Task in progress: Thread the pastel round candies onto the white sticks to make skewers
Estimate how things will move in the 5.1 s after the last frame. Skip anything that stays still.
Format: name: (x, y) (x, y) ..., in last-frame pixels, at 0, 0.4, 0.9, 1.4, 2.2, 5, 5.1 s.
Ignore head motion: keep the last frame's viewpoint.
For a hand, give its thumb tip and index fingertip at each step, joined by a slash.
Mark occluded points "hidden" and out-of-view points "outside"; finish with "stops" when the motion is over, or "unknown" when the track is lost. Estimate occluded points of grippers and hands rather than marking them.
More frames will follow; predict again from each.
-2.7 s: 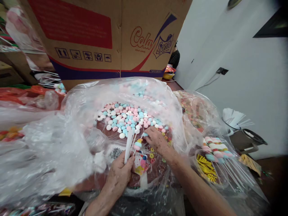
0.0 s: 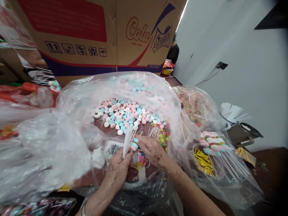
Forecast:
bundle of white sticks: (127, 142) (125, 142) (125, 142) (125, 142) (133, 145) (121, 142) (121, 142)
white stick with pastel candies: (134, 146) (134, 144) (134, 144) (134, 143) (140, 147) (132, 141) (132, 141)
yellow ring candy: hidden hidden hidden hidden (148, 133) (135, 130) (135, 130)
left hand: (132, 152)/(132, 155) (132, 151)/(131, 158) (133, 151)/(130, 155) (132, 151)/(131, 155) (135, 155)/(138, 157) (132, 149)/(131, 150) (131, 149)/(131, 149)
right hand: (138, 143)/(130, 137) (159, 133)/(157, 137) (155, 144)/(155, 146) (149, 144)/(149, 148) (148, 135)/(148, 130) (145, 129)/(143, 132) (145, 130)/(143, 132)

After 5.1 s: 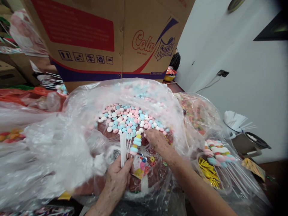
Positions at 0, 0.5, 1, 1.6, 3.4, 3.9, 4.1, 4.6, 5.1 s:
bundle of white sticks: (124, 149) (129, 149) (130, 149) (130, 149) hidden (122, 148) stops
white stick with pastel candies: (135, 148) (138, 148) (140, 148) (139, 147) (222, 140) (218, 144) (216, 146) stops
right hand: (147, 136)/(145, 139) (149, 133)/(147, 129) (147, 134)/(144, 130) (145, 136)/(141, 131) (220, 141)/(215, 133) (207, 138)/(203, 136) (172, 136)/(168, 137) (134, 147)/(137, 154) (163, 146)/(159, 146)

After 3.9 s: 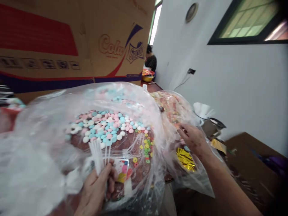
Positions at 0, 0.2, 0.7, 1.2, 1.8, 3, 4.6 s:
bundle of white sticks: (98, 157) (98, 158) (98, 158) (98, 158) (87, 162) (97, 159) hidden
left hand: (112, 163)/(113, 165) (111, 163)/(113, 167) (111, 162)/(112, 175) (110, 163)/(111, 177) (103, 162)/(107, 178) (110, 163)/(110, 177) unknown
right hand: (178, 129)/(176, 128) (146, 134)/(143, 135) (110, 154)/(113, 160) (144, 145)/(141, 145) (85, 141)/(81, 129) unknown

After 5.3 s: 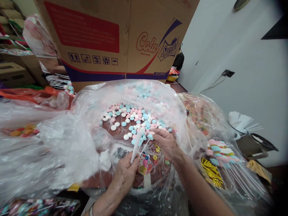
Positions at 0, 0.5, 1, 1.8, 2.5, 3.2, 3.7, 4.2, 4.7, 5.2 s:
bundle of white sticks: (136, 147) (136, 147) (135, 147) (133, 147) (130, 146) (130, 147) (131, 147) (134, 148) stops
pink round candy: (152, 133) (150, 135) (159, 132) hidden hidden hidden hidden hidden hidden hidden
left hand: (138, 157)/(138, 165) (138, 157)/(140, 159) (138, 157)/(140, 159) unknown
right hand: (152, 135)/(150, 132) (150, 138)/(146, 134) (156, 133)/(155, 131) (150, 147)/(146, 145) (153, 139)/(148, 139) (148, 141)/(147, 145) (149, 146)/(145, 148) (153, 135)/(154, 136) (155, 133)/(154, 130) (152, 138)/(149, 132)

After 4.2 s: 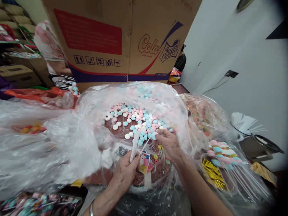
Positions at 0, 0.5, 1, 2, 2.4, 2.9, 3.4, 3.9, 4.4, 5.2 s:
bundle of white sticks: (135, 147) (137, 147) (136, 147) (134, 146) (134, 146) (135, 146) (139, 149) stops
blue round candy: (154, 136) (154, 135) (151, 136) (141, 150) (140, 150) (142, 150) (145, 153) stops
green ring candy: hidden hidden hidden hidden hidden hidden (158, 138) (156, 137) (150, 145) (148, 145)
left hand: (139, 156)/(140, 161) (139, 157)/(141, 162) (139, 156)/(140, 161) (138, 155)/(140, 154) (139, 155)/(141, 153) (139, 155)/(141, 155) (141, 158)/(143, 161) (141, 159)/(143, 164) (141, 158)/(142, 165) unknown
right hand: (154, 135)/(155, 135) (156, 132)/(155, 129) (152, 137)/(150, 132) (165, 136)/(162, 137) (164, 140)/(161, 140) (161, 142)/(160, 144) (157, 139)/(157, 135) (156, 140)/(156, 136) (151, 145)/(148, 144) (157, 136)/(154, 135)

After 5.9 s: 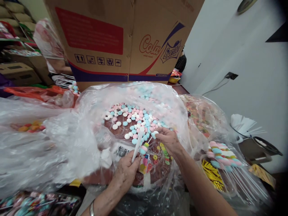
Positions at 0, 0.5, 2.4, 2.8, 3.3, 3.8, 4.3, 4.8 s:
green ring candy: (147, 145) (147, 145) (141, 145) (141, 145) (147, 148) (146, 148) (143, 149) (143, 147)
white round candy: (154, 134) (153, 135) (143, 141) (143, 142) (148, 145) (148, 145) (145, 147) (144, 144)
yellow ring candy: hidden hidden (161, 144) (161, 143) (157, 138) (153, 139) (147, 142) (147, 138)
left hand: (139, 157)/(142, 157) (139, 157)/(143, 160) (138, 155)/(138, 156) (138, 154)/(138, 155) (139, 158)/(142, 163) (140, 158)/(143, 161) (139, 157)/(141, 160) (139, 156)/(140, 157)
right hand: (154, 135)/(154, 133) (154, 135)/(152, 131) (166, 145)/(166, 146) (164, 143)/(162, 145) (158, 140)/(159, 140) (154, 140)/(152, 137) (152, 145)/(145, 143) (153, 134)/(151, 133)

